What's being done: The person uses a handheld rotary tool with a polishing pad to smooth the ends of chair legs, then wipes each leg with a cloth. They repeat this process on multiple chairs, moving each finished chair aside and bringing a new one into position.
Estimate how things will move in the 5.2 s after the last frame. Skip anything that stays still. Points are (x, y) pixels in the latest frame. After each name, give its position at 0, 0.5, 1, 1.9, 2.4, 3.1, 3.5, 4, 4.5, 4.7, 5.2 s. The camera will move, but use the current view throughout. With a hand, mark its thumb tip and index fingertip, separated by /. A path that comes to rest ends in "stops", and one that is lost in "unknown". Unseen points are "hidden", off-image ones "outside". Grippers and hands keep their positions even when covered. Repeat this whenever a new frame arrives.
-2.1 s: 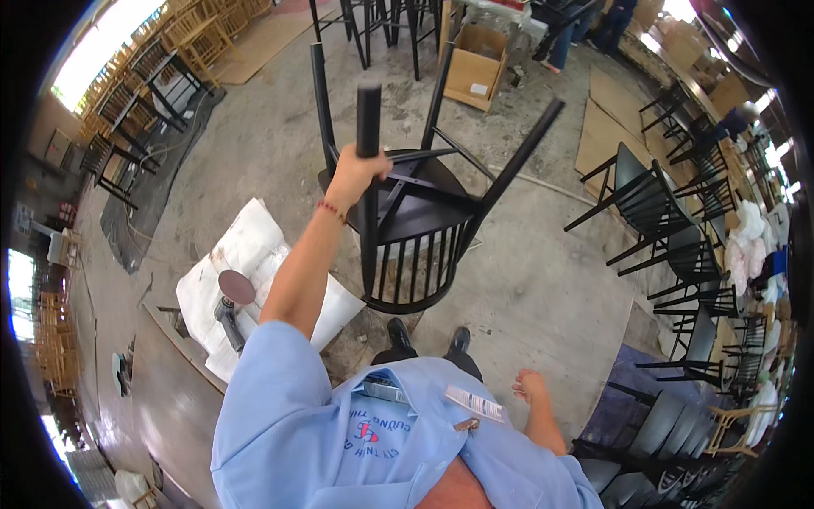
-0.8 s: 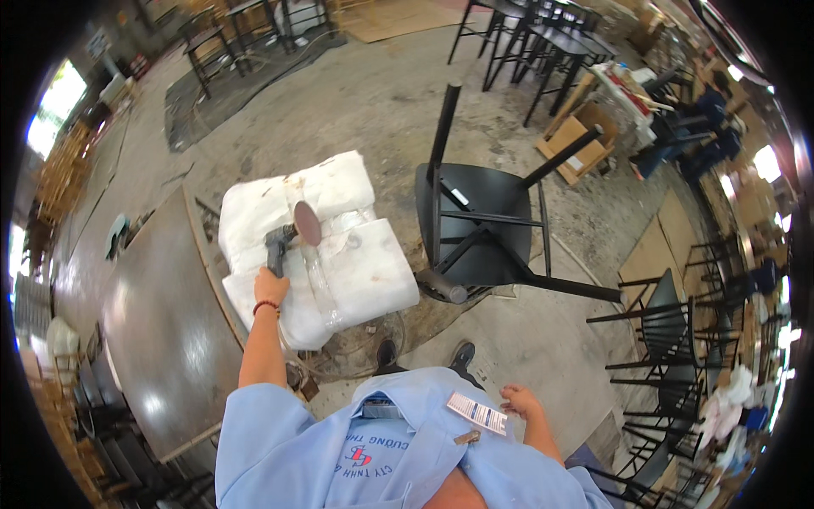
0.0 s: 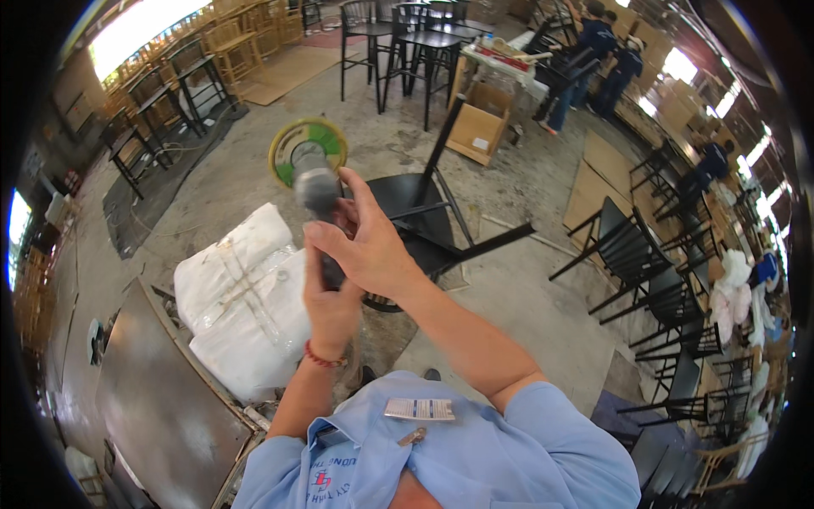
black spindle-back chair: (413, 223) (413, 223) (382, 221) (379, 227) (373, 225) (372, 225) (389, 229) (407, 224) stops
rotary sander with yellow pad: (317, 191) (464, 239) (365, 275) (373, 247) (370, 233) (366, 261) (596, 222) (567, 231) (575, 212) (559, 212) (566, 207)
left hand: (358, 272)/(317, 229) (421, 339)/(420, 315) (389, 281)/(380, 271) (392, 288)/(381, 276) (391, 285)/(381, 272) (392, 286)/(381, 272) (402, 334)/(392, 322) (524, 250)/(522, 234) (522, 250)/(517, 242) stops
right hand: (317, 229)/(354, 174) (485, 247)/(487, 227) (398, 294)/(406, 257) (399, 263)/(413, 230) (394, 253)/(413, 222) (398, 275)/(409, 242) (610, 234)/(621, 221) (571, 248)/(577, 229) (580, 225)/(586, 211) (567, 227)/(572, 212) (572, 221)/(576, 206)

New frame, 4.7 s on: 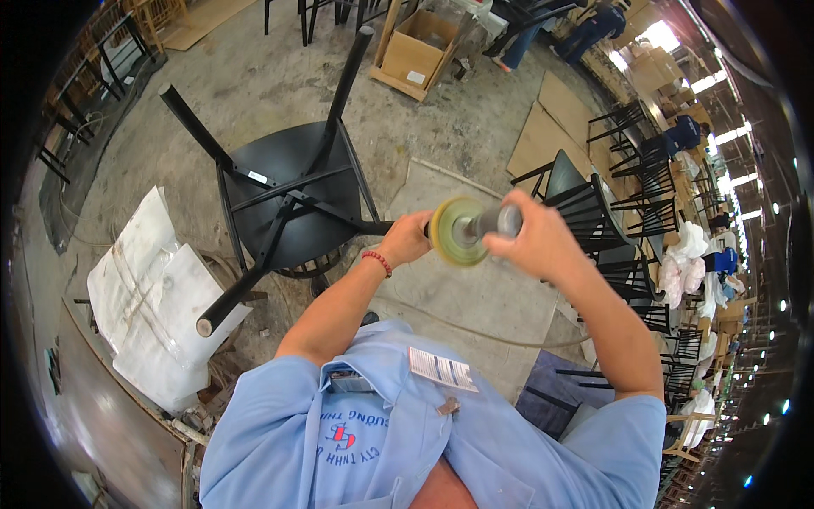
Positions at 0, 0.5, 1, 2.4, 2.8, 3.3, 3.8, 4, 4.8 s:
black spindle-back chair: (290, 197) (292, 198) (293, 195) (276, 172) (276, 176) (278, 176) (278, 178) (280, 178) (287, 188)
rotary sander with yellow pad: (486, 225) (499, 217) (535, 186) (386, 12) (388, 10) (391, 14) (391, 9) (391, 12) (169, 56)
left hand: (439, 238)/(436, 226) (442, 238)/(438, 227) (429, 242)/(431, 225) (379, 61)/(374, 54) (379, 67)/(374, 59) (382, 67)/(375, 62) (383, 66)/(376, 63) (384, 68)/(377, 62) (205, 99)/(188, 93)
right hand: (497, 239)/(511, 211) (507, 230)/(519, 202) (540, 196)/(551, 177) (393, 14)/(409, 12) (398, 11)/(413, 10) (399, 19)/(417, 17) (398, 14)/(416, 13) (404, 18)/(420, 16) (176, 54)/(186, 33)

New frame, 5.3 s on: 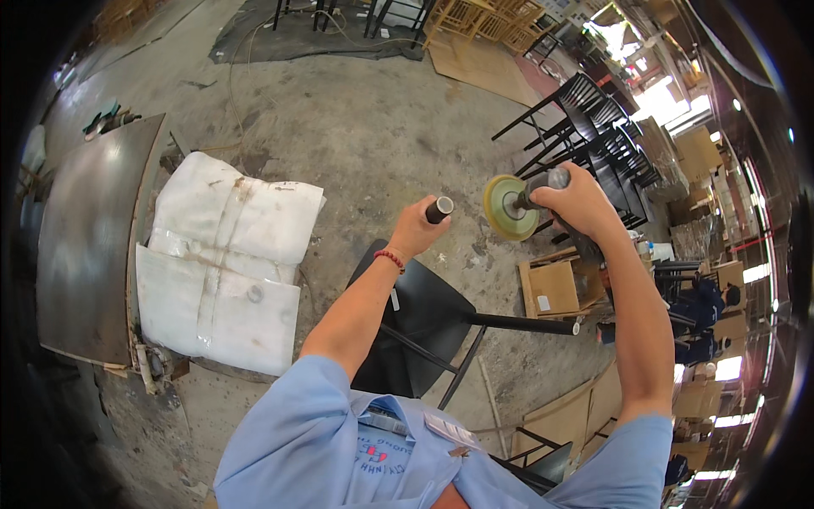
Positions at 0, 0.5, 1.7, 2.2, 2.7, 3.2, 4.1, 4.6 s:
black spindle-back chair: (410, 328) (408, 326) (407, 349) stops
rotary sander with yellow pad: (537, 193) (496, 186) outside outside (166, 281) (184, 258) stops
rolled whitish cloth: (145, 366) (145, 366) (145, 366) (145, 366) (145, 366) (145, 366) (192, 427) outside
left hand: (449, 218)/(442, 209) (449, 216)/(444, 202) (487, 434)/(487, 421) outside (160, 307)/(175, 319) (126, 308)/(131, 303) (188, 462)/(189, 438) (302, 464)/(304, 426)
right hand: (533, 197)/(547, 181) (501, 188)/(515, 166) outside outside (266, 452)/(276, 431) (357, 484)/(360, 480) (224, 494)/(201, 485) outside

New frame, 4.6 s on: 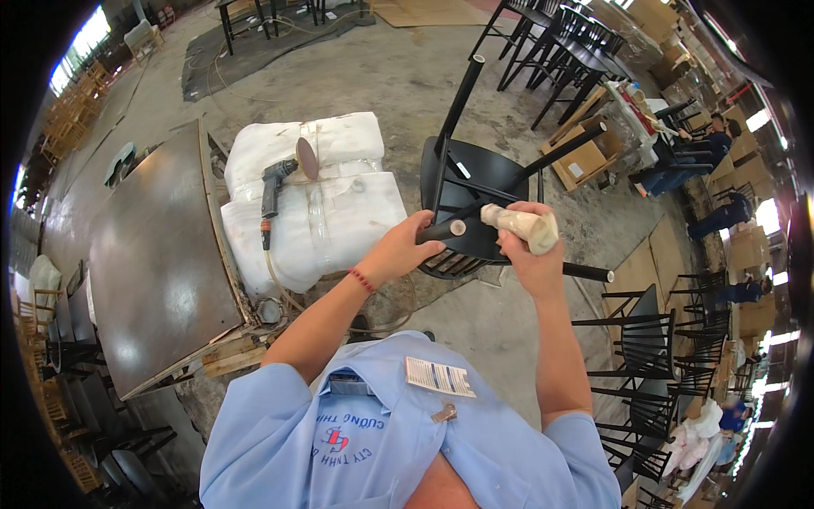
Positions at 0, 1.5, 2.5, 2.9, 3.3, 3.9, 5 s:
rolled whitish cloth: (519, 225) (476, 211) (628, 278) (629, 276) (629, 281) (631, 152) (580, 89)
left hand: (442, 246)/(430, 216) (461, 240)/(455, 225) (456, 232)/(448, 228) (458, 237)/(449, 232) (459, 240)/(451, 235) (443, 254)/(439, 244) (449, 254)/(440, 244)
right hand: (496, 235)/(506, 215) (463, 231)/(474, 207) (625, 274)/(629, 278) (621, 270)/(625, 275) (624, 274)/(628, 279) (625, 145)/(629, 151) (574, 85)/(577, 84)

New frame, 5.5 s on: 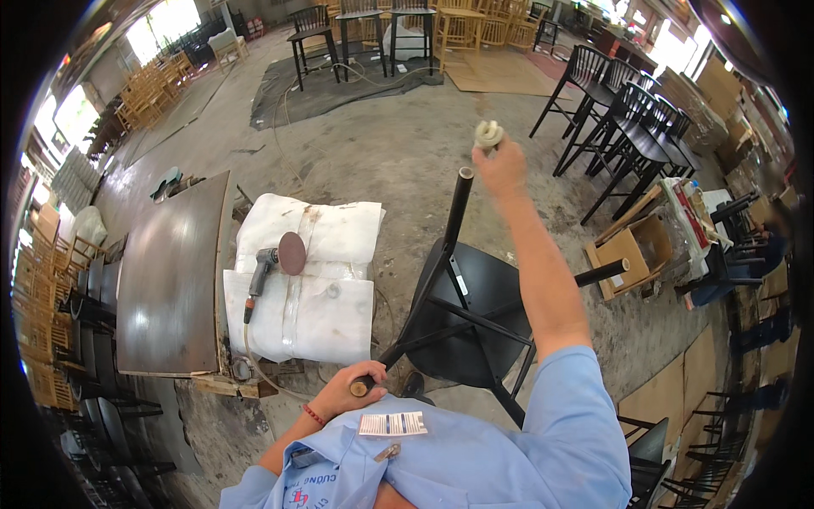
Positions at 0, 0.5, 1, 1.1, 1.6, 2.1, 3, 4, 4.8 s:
black spindle-back chair: (468, 316) (465, 314) (468, 317) (461, 333) stops
rolled whitish cloth: (488, 137) (475, 143) (492, 149) (479, 150) (259, 336) (231, 372) (231, 378) hidden (228, 385)
left hand: (383, 395)/(377, 385) (384, 396)/(377, 385) (377, 388)/(375, 371) (353, 368)/(352, 353) (264, 324)/(281, 321) (246, 380)/(235, 377) (245, 381)/(227, 382) (187, 471)/(190, 469) (130, 433)/(131, 430)
right hand: (468, 150)/(482, 138) (463, 153)/(477, 141) (480, 155)/(493, 142) (459, 162)/(472, 144) (349, 292)/(330, 261) (446, 426)/(449, 423) (437, 415)/(438, 413) (203, 435)/(210, 432) (166, 417)/(171, 416)

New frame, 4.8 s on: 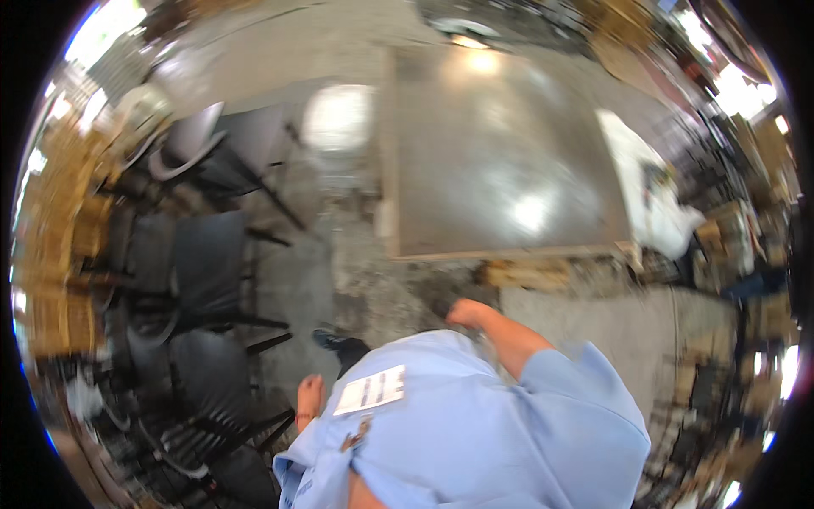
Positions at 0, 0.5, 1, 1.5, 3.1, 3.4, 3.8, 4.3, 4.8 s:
black spindle-back chair: (235, 150) (235, 150) (235, 150) (236, 141) outside outside (605, 53) (653, 94) (588, 46)
left hand: (330, 377)/(325, 372) (210, 260)/(215, 259) (178, 178)/(175, 195) (173, 184)/(171, 191) unknown
right hand: (450, 327)/(451, 325) (317, 247)/(324, 248) (285, 132)/(298, 131) (272, 119)/(285, 117) (380, 118)/(393, 104) (431, 186)/(431, 159) (559, 218)/(554, 190) (588, 193)/(583, 169) (634, 164)/(636, 147)

